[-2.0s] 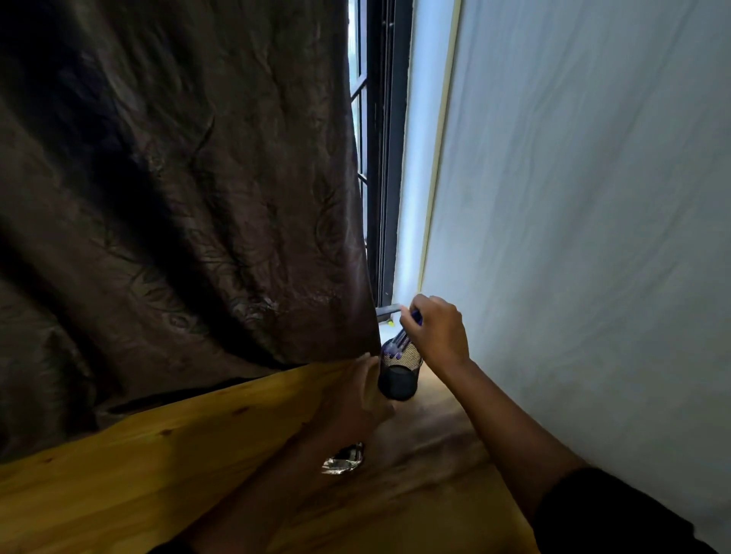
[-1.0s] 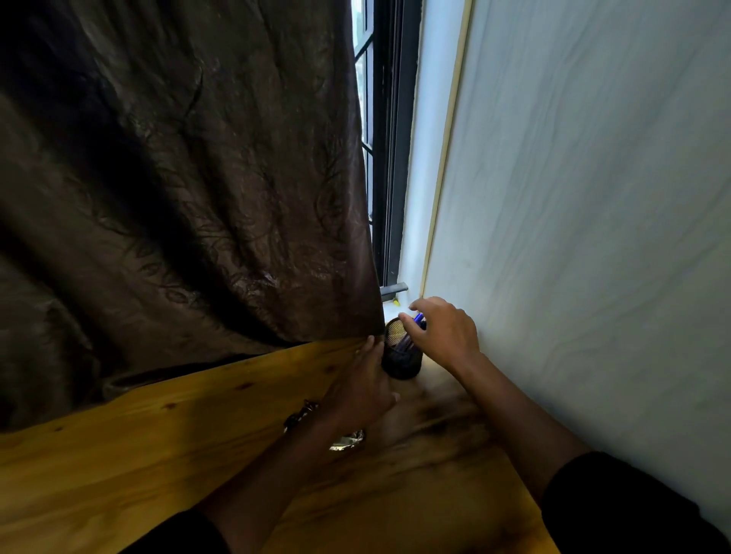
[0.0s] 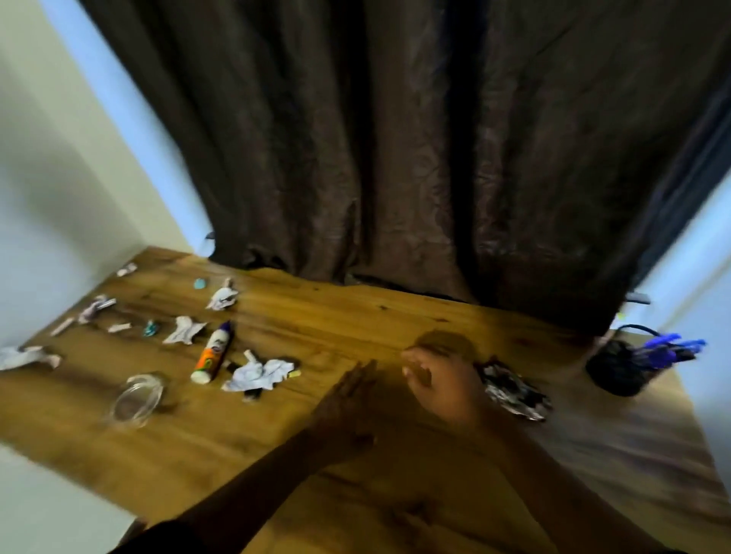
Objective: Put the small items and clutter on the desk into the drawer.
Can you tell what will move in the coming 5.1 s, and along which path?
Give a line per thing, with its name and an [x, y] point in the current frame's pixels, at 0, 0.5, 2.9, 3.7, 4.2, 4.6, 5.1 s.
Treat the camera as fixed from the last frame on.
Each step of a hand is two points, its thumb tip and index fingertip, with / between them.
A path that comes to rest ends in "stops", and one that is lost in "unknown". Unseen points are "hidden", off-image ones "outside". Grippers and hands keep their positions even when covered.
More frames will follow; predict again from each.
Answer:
large crumpled white paper: [259, 375] [259, 375] [259, 375] [284, 385] [282, 382] [278, 392] [278, 392]
left hand: [374, 438]/[374, 372] [300, 459]/[304, 399] [210, 493]/[217, 450] [212, 442]/[220, 409] unknown
right hand: [404, 368]/[400, 354] [335, 450]/[338, 416] [231, 352]/[247, 339] [262, 378]/[263, 343] [244, 400]/[259, 338] [237, 408]/[262, 367] [228, 395]/[257, 358]

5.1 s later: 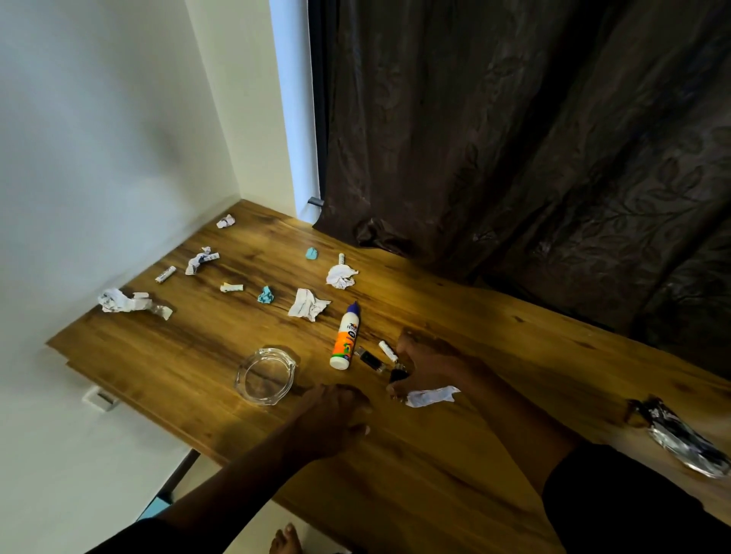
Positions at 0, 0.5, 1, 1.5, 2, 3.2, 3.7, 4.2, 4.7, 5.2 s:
white battery: [388, 351] [385, 344] [331, 289] [265, 300] [245, 306] [189, 329] [186, 327] [179, 322] [178, 332] [192, 315]
white battery: [340, 259] [340, 259] [340, 259] [339, 258] hidden [210, 335] [208, 330] [202, 325] [203, 337] [216, 319]
white battery: [233, 288] [233, 288] [233, 288] [233, 288] [233, 288] [232, 286] [207, 297] [191, 334] [190, 346] [204, 328]
white battery: [210, 257] [210, 257] [210, 257] [210, 257] [210, 257] [210, 257] [210, 257] [210, 257] [209, 256] [225, 255]
left hand: [373, 424]/[372, 401] [367, 416]/[370, 400] [309, 283]/[329, 298] [262, 274]/[285, 286] [239, 283]/[263, 293] [180, 309]/[205, 309] [166, 304]/[204, 305] [166, 302]/[193, 298] [166, 310]/[199, 309] [173, 295]/[210, 294]
right hand: [387, 390]/[403, 352] [383, 344]/[394, 337] [330, 295]/[344, 300] [325, 253]/[330, 249] [335, 256]/[342, 256] [231, 284]/[230, 280] [209, 300]/[210, 294] [205, 279]/[204, 280] [214, 260]/[204, 252] [225, 257]/[229, 254]

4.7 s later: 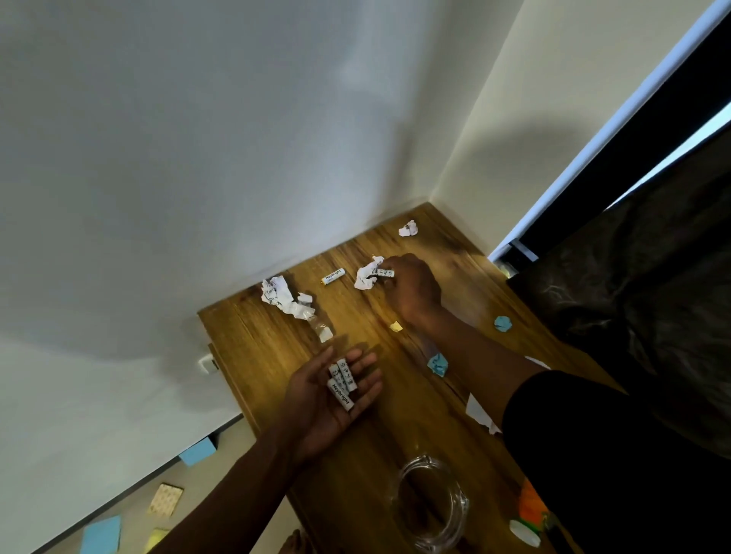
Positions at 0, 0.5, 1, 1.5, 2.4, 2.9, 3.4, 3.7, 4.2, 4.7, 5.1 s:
white battery: [338, 378] [359, 363] hidden hidden hidden hidden hidden hidden hidden hidden hidden
white battery: [347, 374] [368, 359] hidden hidden hidden hidden hidden hidden hidden hidden hidden
white battery: [340, 394] [361, 378] [364, 377] [327, 418] [365, 444] hidden hidden hidden hidden hidden hidden
white battery: [384, 273] [410, 288] [368, 354] hidden hidden hidden hidden hidden hidden hidden hidden
white battery: [333, 275] [333, 275] [333, 275] [328, 279] [366, 417] hidden hidden hidden hidden hidden hidden
left hand: [338, 348]/[366, 355] [351, 331]/[384, 340] [358, 335]/[391, 339] [326, 377]/[351, 371] [364, 398]/[406, 411] outside/[447, 535] outside outside outside/[309, 549] outside outside
right hand: [389, 283]/[382, 267] [414, 296]/[416, 291] [382, 337]/[382, 332] [344, 287]/[323, 277] [377, 424]/[376, 408] outside outside outside outside outside outside

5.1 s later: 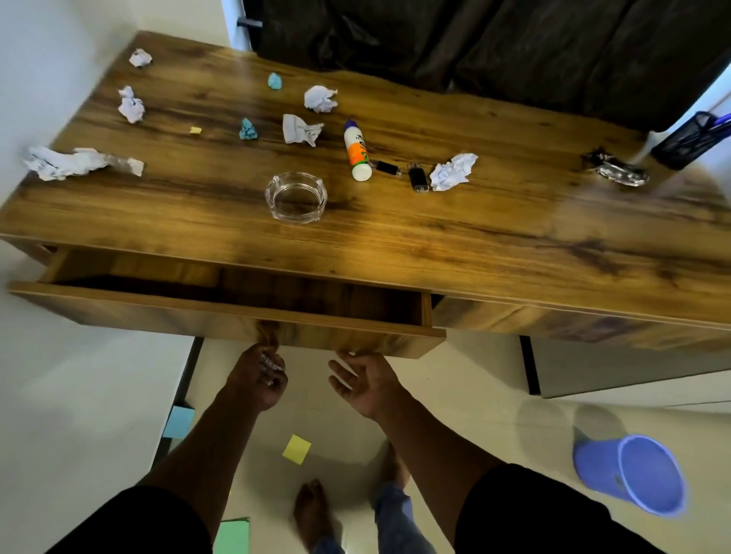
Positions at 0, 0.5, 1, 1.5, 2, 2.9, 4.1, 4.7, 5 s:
wooden desk drawer: [234, 311] [222, 345] [221, 362] [228, 347] [217, 376] [217, 416] [241, 401] stops
left hand: [278, 351]/[268, 350] [264, 405]/[253, 414] [241, 418]/[246, 430] [248, 386]/[251, 369] [240, 430]/[242, 425] unknown
right hand: [343, 363]/[344, 352] [336, 416]/[330, 412] [268, 429]/[264, 431] [317, 397]/[333, 411] [309, 449]/[333, 449] [310, 508]/[317, 501] [319, 295]/[315, 280] [296, 222]/[318, 167] [295, 224]/[313, 161]

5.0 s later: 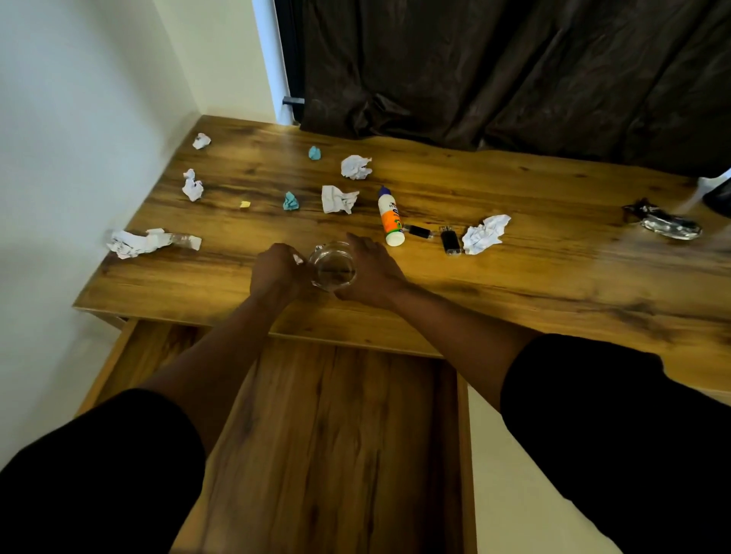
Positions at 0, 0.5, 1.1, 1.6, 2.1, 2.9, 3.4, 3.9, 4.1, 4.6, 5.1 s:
clear glass ashtray: [333, 266] [312, 317] [299, 461] [314, 475] [329, 471] [321, 469] stops
left hand: [312, 268]/[305, 275] [286, 321]/[277, 330] [277, 470]/[268, 476] [289, 479]/[282, 480] unknown
right hand: [333, 293]/[350, 233] [305, 348]/[330, 280] [286, 499]/[312, 410] [304, 514]/[329, 429] [326, 501]/[340, 423] [336, 475]/[334, 455] [332, 480]/[337, 461] [330, 480]/[333, 469] [334, 474]/[333, 455] [333, 473]/[327, 464] [333, 488]/[340, 440]

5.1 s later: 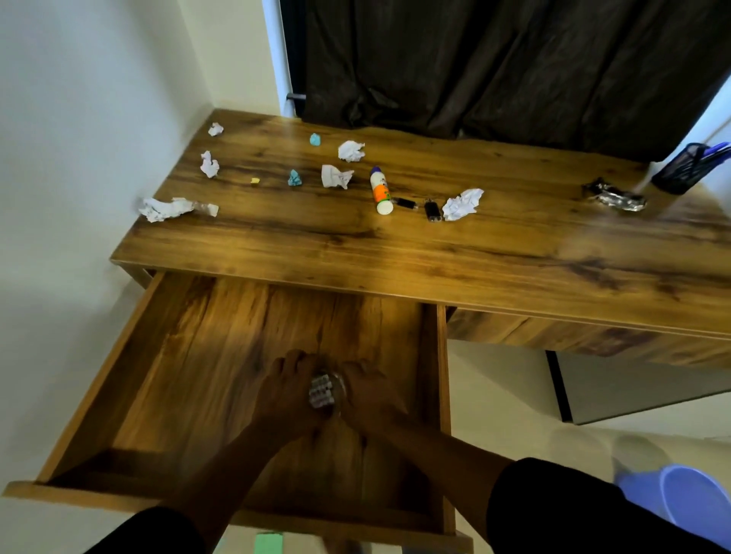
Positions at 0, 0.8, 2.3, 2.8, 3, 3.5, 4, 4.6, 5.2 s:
slim small black bottle: [405, 203] [405, 203] [423, 207] [375, 302] [338, 336] [317, 350] [315, 346] stops
wide small black bottle: [432, 210] [432, 210] [443, 202] [400, 283] [364, 336] [346, 346] stops
left hand: [334, 419]/[317, 369] [344, 377]/[345, 349] [418, 204]/[423, 202] [375, 307]/[375, 302] [330, 347]/[339, 341] [305, 361]/[318, 358] [301, 372]/[319, 359] [347, 270]/[348, 238] [358, 259]/[347, 229]
right hand: [334, 402]/[339, 369] [352, 357]/[350, 342] [438, 214]/[437, 189] [393, 299]/[395, 265] [360, 351]/[358, 309] [349, 363]/[342, 329] [340, 362]/[338, 330] [361, 253]/[363, 251] [377, 183]/[390, 184]

